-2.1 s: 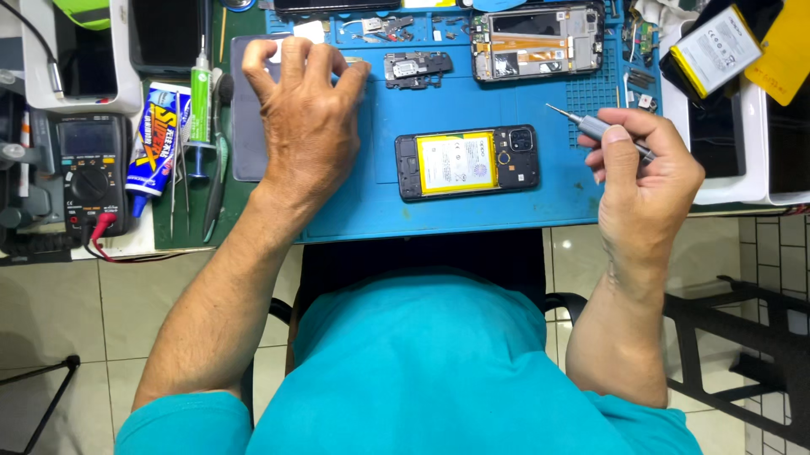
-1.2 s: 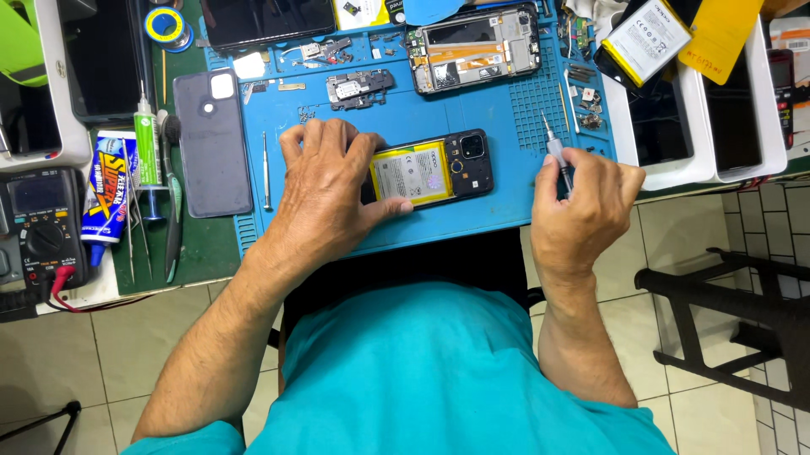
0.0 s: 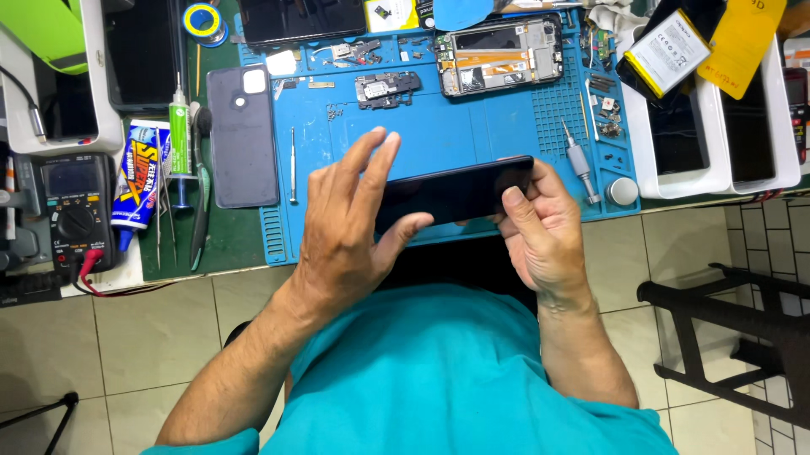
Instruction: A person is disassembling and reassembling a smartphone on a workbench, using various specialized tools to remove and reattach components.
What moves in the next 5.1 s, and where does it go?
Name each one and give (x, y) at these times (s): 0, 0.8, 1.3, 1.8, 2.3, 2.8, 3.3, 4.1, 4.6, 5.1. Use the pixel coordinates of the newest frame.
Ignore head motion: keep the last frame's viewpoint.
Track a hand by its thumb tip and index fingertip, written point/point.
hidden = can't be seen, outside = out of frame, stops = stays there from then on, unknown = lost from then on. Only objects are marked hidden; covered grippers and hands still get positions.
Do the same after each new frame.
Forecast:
black smartphone with open back: (453, 193) (428, 183) (422, 188) (412, 196) (420, 195) (415, 194) (414, 191) (417, 191) (418, 190) (412, 199)
thin silver screwdriver: (292, 166) (292, 166) (292, 166) (292, 166) (296, 186) outside outside (395, 3) (369, 39) (278, 138)
left hand: (431, 217)/(394, 143) (398, 191)/(392, 182) (378, 187)/(378, 186) (368, 192)/(370, 195) (377, 202)/(382, 198) (354, 194)/(369, 203) (363, 192)/(367, 198) (372, 192)/(369, 198) (374, 196)/(369, 198) (369, 198)/(364, 205)
right hand: (510, 191)/(506, 159) (510, 171)/(488, 138) (418, 44)/(439, 64) (338, 110)/(331, 102) (292, 170)/(284, 174) (354, 30)/outside (413, 9)/outside (390, 15)/(388, 5) (363, 36)/(368, 17) (272, 130)/(270, 100)

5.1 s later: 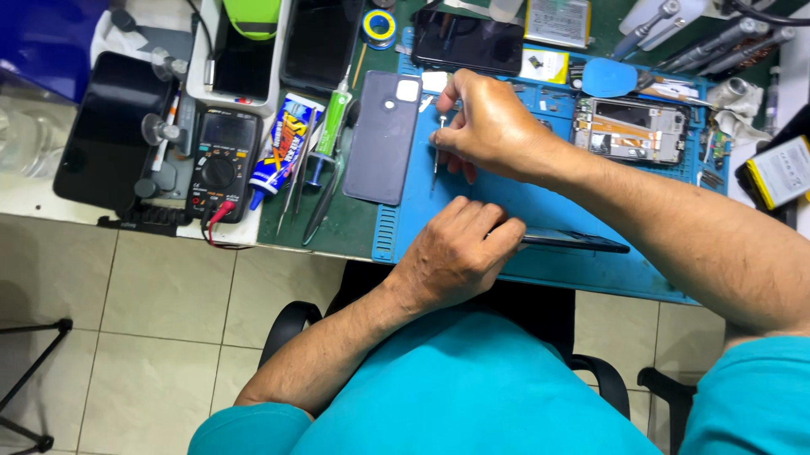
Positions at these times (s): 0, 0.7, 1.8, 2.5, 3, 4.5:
black smartphone with open back: (557, 240) (530, 245) (552, 242) (552, 236) (562, 238) (562, 235)
thin silver screwdriver: (438, 149) hidden (426, 180) stops
dark metal tweezers: (292, 192) (292, 192) hidden (292, 197) (625, 161) (637, 71)
right hand: (430, 140)/(440, 114) (306, 138)/(298, 140) (301, 128)/(306, 130) (315, 138)/(313, 148) (623, 168)/(626, 159) (609, 78)/(604, 82)

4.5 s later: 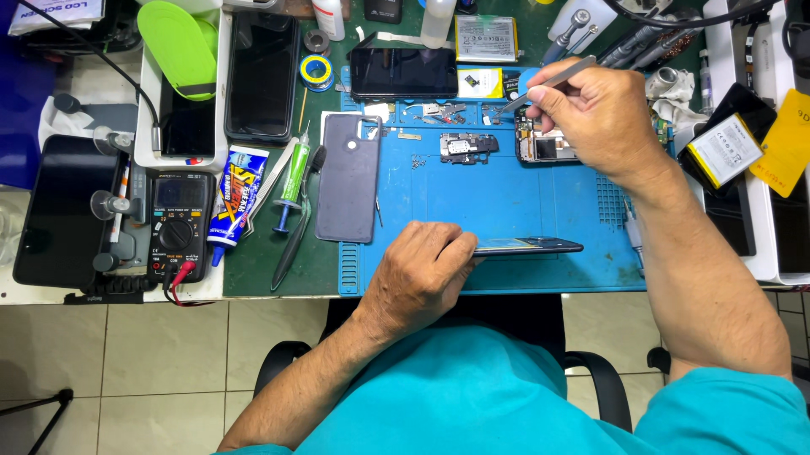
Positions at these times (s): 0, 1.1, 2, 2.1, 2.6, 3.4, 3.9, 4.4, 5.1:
dark metal tweezers: (548, 85) (526, 149) (615, 122) (661, 164) (618, 228) (672, 270) stops
SIM ejector pin: (497, 111) (475, 170) (475, 170) (475, 170) (475, 170) (535, 188) (585, 203) (566, 225) (580, 224)
left hand: (466, 249)/(467, 247) (468, 246)/(466, 246) (468, 245)/(463, 248) (469, 247)/(466, 246) (474, 247)/(474, 245) (483, 251)/(478, 242) (476, 242)/(486, 226) stops
right hand: (531, 91)/(529, 94) (513, 161)/(509, 154) (607, 126)/(618, 127) (650, 166)/(658, 156) (599, 215)/(632, 223) (480, 169)/(479, 164) (582, 210)/(586, 193) (568, 226)/(576, 212) (588, 222)/(584, 218)

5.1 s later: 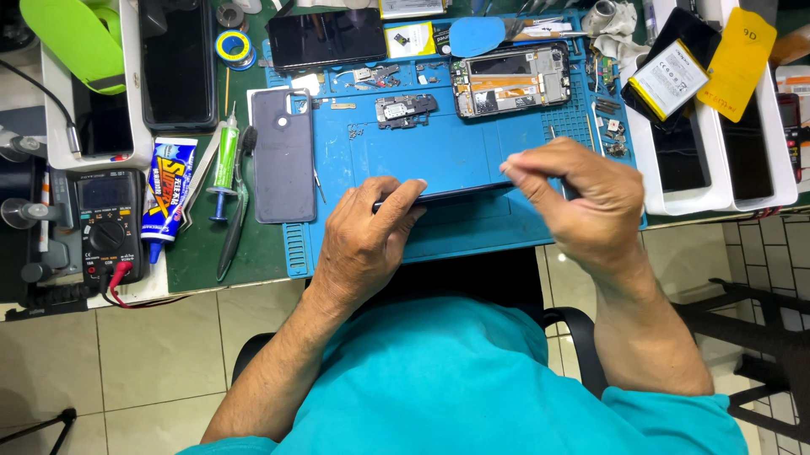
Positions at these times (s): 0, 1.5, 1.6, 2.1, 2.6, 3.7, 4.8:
black smartphone with open back: (449, 195) (451, 195) (451, 195) (479, 183) (479, 229) (487, 232) (469, 228)
SIM ejector pin: (505, 169) (544, 132) stops
SIM card tray: hidden hidden hidden hidden (443, 184) (435, 185) (289, 137)
left hand: (418, 208)/(422, 185) (419, 210)/(422, 192) (420, 209)/(420, 188) (450, 208)/(454, 201) (446, 184)/(451, 185) (420, 188)/(425, 195) (223, 154)/(220, 170)
right hand: (514, 166)/(507, 162) (549, 111)/(544, 112) (535, 126)/(525, 127) (491, 173)/(473, 165) (473, 208)/(461, 193) (484, 207)/(473, 203) (468, 204)/(460, 206)

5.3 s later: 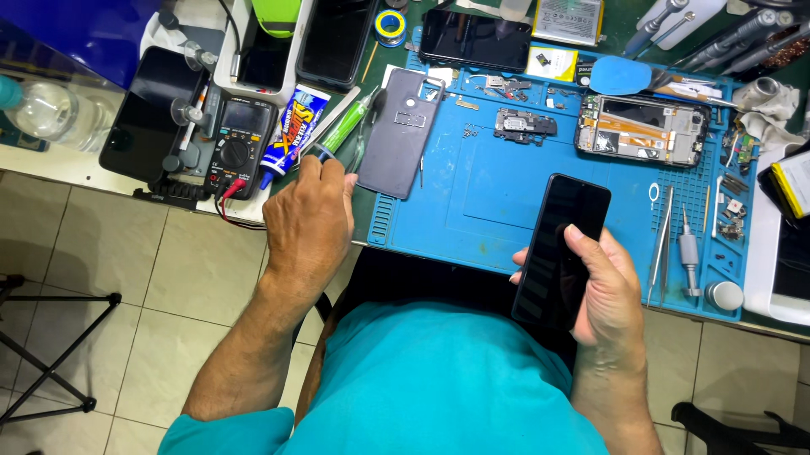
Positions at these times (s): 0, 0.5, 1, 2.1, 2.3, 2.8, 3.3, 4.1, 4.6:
black smartphone with open back: (559, 252) (559, 250) (560, 250) (561, 244) (564, 226) (586, 202) (600, 204) (609, 218) (603, 215)
green-handled brush: (358, 149) (281, 147) hidden (279, 146) (280, 159) stops
left hand: (354, 179)/(334, 184) (280, 166)/(257, 167) (264, 168)/(232, 174) (280, 160)/(260, 163) (368, 160)/(352, 170) (604, 160)/(614, 156) (611, 165)/(623, 165) (636, 171)/(642, 171) (636, 169)/(646, 167)
right hand: (567, 230)/(561, 232) (566, 231)/(562, 233) (569, 229)/(557, 223) (568, 227)/(565, 223) (572, 201)/(580, 182) (619, 168)/(612, 144) (636, 166)/(629, 128) (678, 162)/(665, 128) (677, 156)/(660, 129)

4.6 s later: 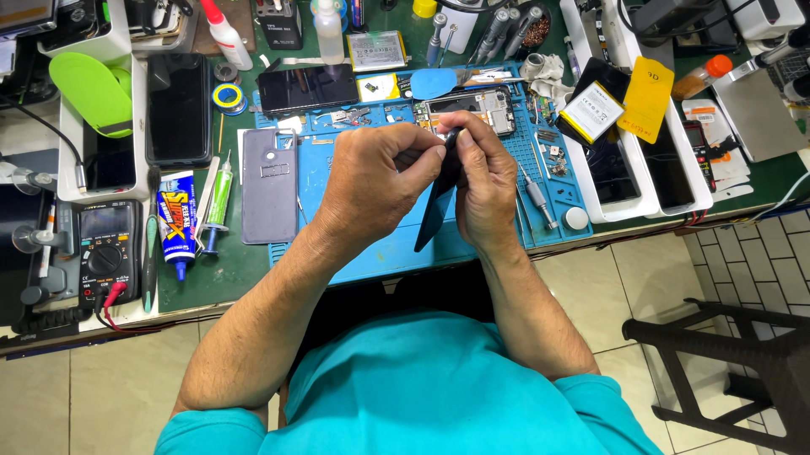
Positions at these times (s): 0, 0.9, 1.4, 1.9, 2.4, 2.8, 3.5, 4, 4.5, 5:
black smartphone with open back: (438, 192) (436, 191) (441, 189) (449, 179) (467, 191) (476, 190) (480, 185) (475, 187) stops
blue plastic pry pick: (433, 82) (433, 82) (433, 82) (433, 82) (433, 82) (433, 82) (438, 81) (408, 98) (387, 175) (468, 157)
left hand: (437, 149)/(444, 146) (437, 150)/(441, 152) (432, 178)/(435, 175) (435, 206)/(433, 204) (448, 238)/(443, 220) (446, 84)/(416, 78) (434, 71)/(406, 71) (389, 92)/(386, 94) (373, 187)/(380, 191) (456, 162)/(463, 160)
right hand: (469, 130)/(450, 115) (462, 128)/(442, 119) (450, 128)/(442, 120) (463, 126)/(455, 121) (505, 125)/(498, 124) (523, 135)/(514, 135) (526, 132)/(519, 133) (522, 128)/(514, 136) (522, 123)/(512, 133) (511, 119)/(501, 128)

